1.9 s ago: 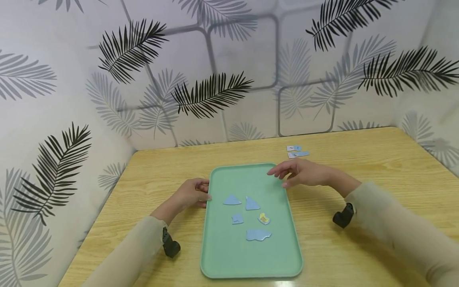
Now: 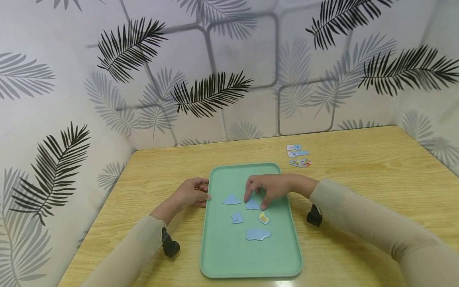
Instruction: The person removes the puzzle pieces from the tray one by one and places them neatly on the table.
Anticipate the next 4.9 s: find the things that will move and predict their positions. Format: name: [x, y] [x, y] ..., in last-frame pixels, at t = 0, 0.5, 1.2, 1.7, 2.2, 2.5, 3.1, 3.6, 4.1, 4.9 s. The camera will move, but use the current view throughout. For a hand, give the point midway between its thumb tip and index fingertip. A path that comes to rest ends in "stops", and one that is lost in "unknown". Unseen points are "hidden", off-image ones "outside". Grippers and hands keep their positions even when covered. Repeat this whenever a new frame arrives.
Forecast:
blue triangular puzzle piece: [252, 205] [252, 202] [251, 198] [253, 194] [260, 185] [265, 182] [280, 174] [294, 172] [302, 173] [302, 174]
right hand: [253, 201] [253, 199] [250, 196] [251, 192] [256, 185] [261, 181] [274, 174] [286, 172] [295, 172] [295, 172]

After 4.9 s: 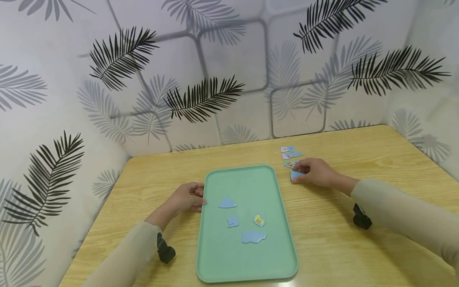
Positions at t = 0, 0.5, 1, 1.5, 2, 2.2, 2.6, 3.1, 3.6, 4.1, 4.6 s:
right hand: [289, 173] [289, 172] [289, 171] [289, 171] [290, 169] [289, 167] [284, 168] [269, 175] [248, 183] [236, 189] [230, 195]

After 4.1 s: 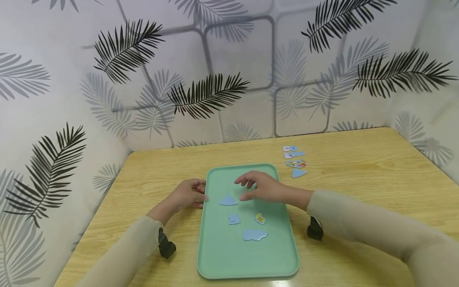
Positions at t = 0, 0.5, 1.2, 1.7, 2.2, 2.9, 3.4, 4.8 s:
blue triangular puzzle piece: [229, 201] [229, 201] [229, 201] [228, 202] [228, 200] [234, 196] [244, 191] [293, 185]
right hand: [238, 187] [232, 192] [231, 196] [232, 197] [231, 196] [236, 192] [245, 188] [291, 181]

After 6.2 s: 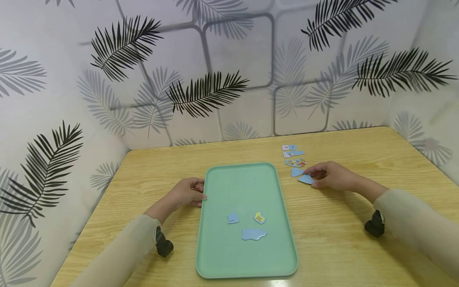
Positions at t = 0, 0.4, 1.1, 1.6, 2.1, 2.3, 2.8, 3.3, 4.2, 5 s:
right hand: [302, 176] [302, 176] [302, 177] [301, 177] [301, 176] [301, 175] [297, 170] [282, 175] [258, 198] [256, 212]

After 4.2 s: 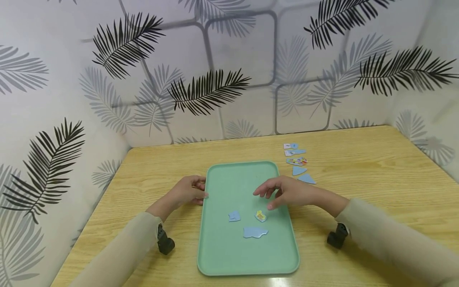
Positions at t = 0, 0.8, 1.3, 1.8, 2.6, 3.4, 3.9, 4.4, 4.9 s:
small yellow-patterned puzzle piece: [261, 216] [261, 216] [261, 216] [260, 216] [261, 211] [274, 197] [290, 193] [300, 190] [302, 186]
right hand: [260, 197] [258, 210] [259, 212] [259, 213] [258, 208] [269, 195] [285, 191] [292, 187] [295, 183]

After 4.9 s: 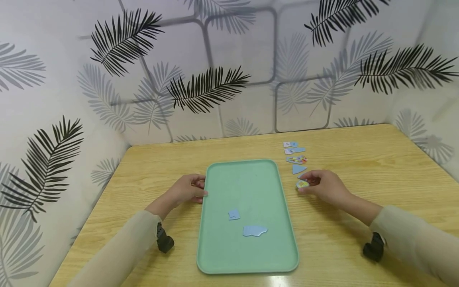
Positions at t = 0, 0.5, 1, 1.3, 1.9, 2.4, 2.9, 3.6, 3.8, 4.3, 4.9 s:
right hand: [295, 182] [296, 184] [296, 184] [297, 184] [297, 184] [297, 183] [295, 181] [279, 187] [274, 191] [259, 205] [252, 219]

